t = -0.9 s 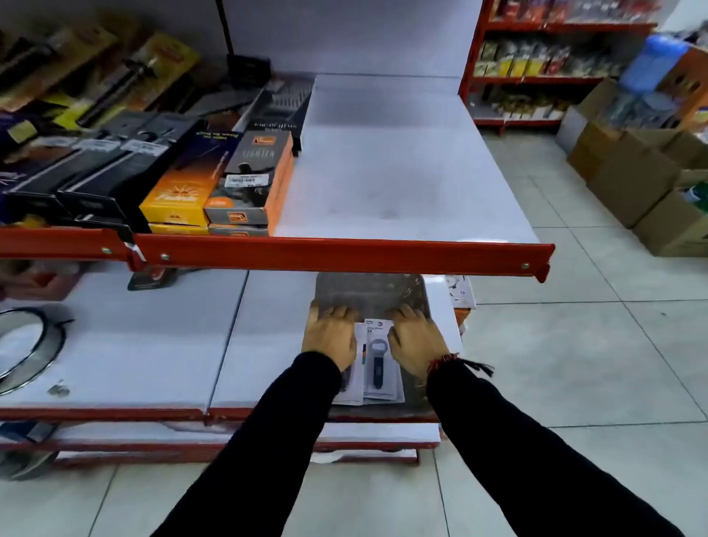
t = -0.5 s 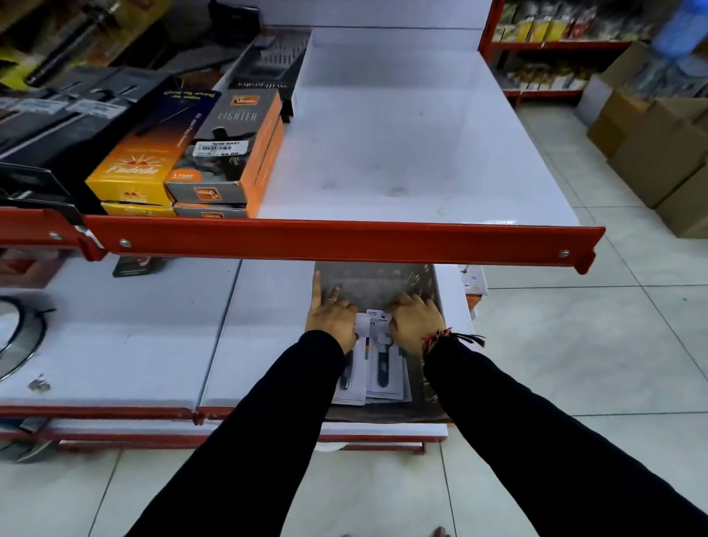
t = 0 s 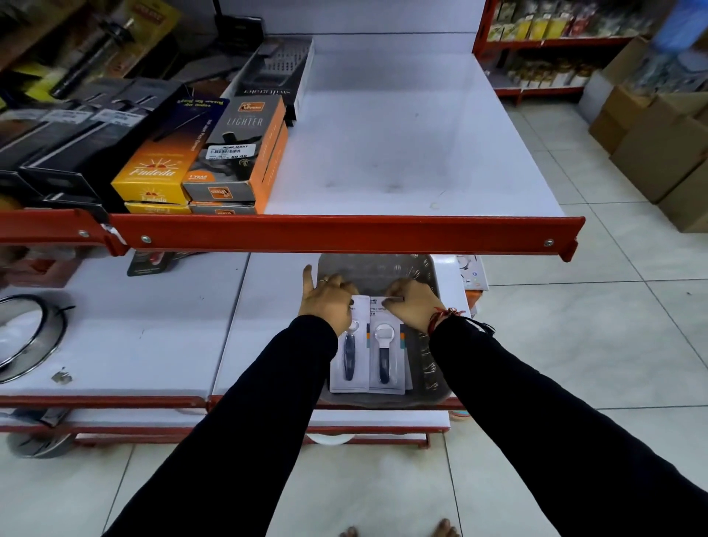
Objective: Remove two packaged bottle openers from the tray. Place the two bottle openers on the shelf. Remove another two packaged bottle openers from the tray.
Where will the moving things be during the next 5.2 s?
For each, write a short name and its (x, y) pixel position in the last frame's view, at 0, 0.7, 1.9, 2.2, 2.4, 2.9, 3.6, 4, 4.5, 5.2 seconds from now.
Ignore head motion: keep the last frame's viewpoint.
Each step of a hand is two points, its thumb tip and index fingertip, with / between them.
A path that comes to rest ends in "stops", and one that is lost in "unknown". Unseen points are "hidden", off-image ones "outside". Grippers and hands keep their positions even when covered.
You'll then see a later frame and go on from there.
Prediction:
packaged dark bottle opener with tapered handle: (350, 348) (335, 357) (317, 168) (321, 178) (324, 185) (322, 183) stops
packaged dark bottle opener with straight handle: (386, 347) (418, 351) (383, 165) (380, 176) (379, 185) stops
packaged white bottle opener with tapered handle: hidden (358, 349) (358, 349) (358, 349) (358, 349) (358, 349) (360, 355) (359, 356) (356, 347) (383, 341)
packaged white bottle opener with straight handle: hidden hidden (390, 350) (390, 350) (390, 350) (390, 350) (390, 352) (391, 351) (393, 346) (491, 354)
left hand: (343, 303)/(352, 294) (318, 297)/(333, 281) (304, 115)/(314, 103) (317, 129)/(322, 111) (323, 138)/(320, 133) (333, 115)/(340, 115) (354, 317)/(358, 304) (358, 322)/(359, 306) (347, 314)/(351, 292) (367, 272)/(389, 245)
right hand: (388, 303)/(389, 306) (421, 296)/(409, 285) (388, 94)/(378, 95) (383, 113)/(379, 116) (380, 131)/(375, 131) (407, 122)/(404, 134) (396, 327)/(391, 310) (398, 315)/(391, 303) (394, 301)/(395, 289) (521, 285)/(498, 267)

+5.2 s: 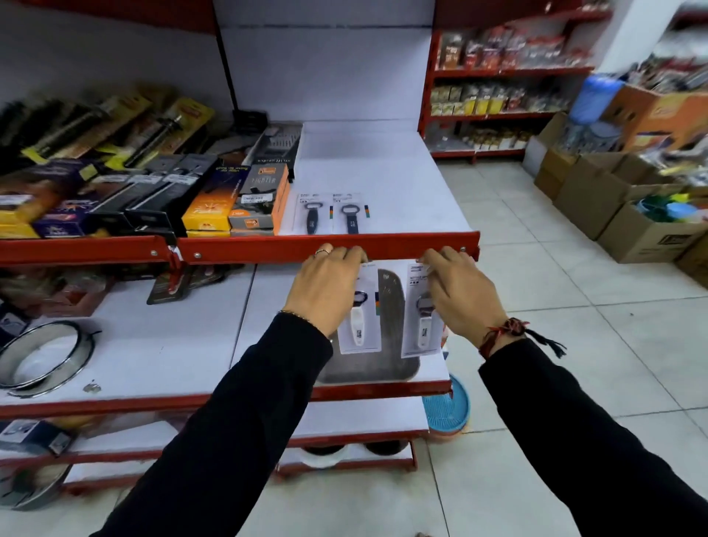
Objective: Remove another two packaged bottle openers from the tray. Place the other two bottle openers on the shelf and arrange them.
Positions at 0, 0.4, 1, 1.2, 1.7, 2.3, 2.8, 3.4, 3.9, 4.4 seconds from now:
packaged dark bottle opener with tapered handle: (312, 215) hidden hidden hidden hidden (320, 203) (314, 200) (320, 178) stops
packaged white bottle opener with tapered handle: (358, 313) (394, 209) (403, 192) (399, 205) (391, 225) (391, 225) (391, 225) (395, 217) (395, 214) (390, 214)
packaged white bottle opener with straight handle: (423, 310) (465, 194) (450, 188) (443, 201) (437, 219) (437, 219) (437, 219) (437, 219) (434, 215) (428, 215)
left hand: (346, 266)/(359, 251) (381, 141)/(395, 122) (387, 150)/(401, 149) (390, 174)/(396, 170) (370, 174)/(378, 169) (312, 235)/(314, 200) (312, 236)/(317, 203) (356, 205)/(347, 187) (413, 229)/(400, 205) (407, 226)/(393, 202)
right hand: (437, 269)/(425, 261) (486, 135)/(471, 134) (453, 146)/(438, 146) (442, 166)/(436, 166) (429, 181)/(422, 179) (355, 231)/(348, 208) (355, 233)/(347, 208) (381, 207)/(377, 186) (442, 223)/(431, 202) (434, 226)/(423, 202)

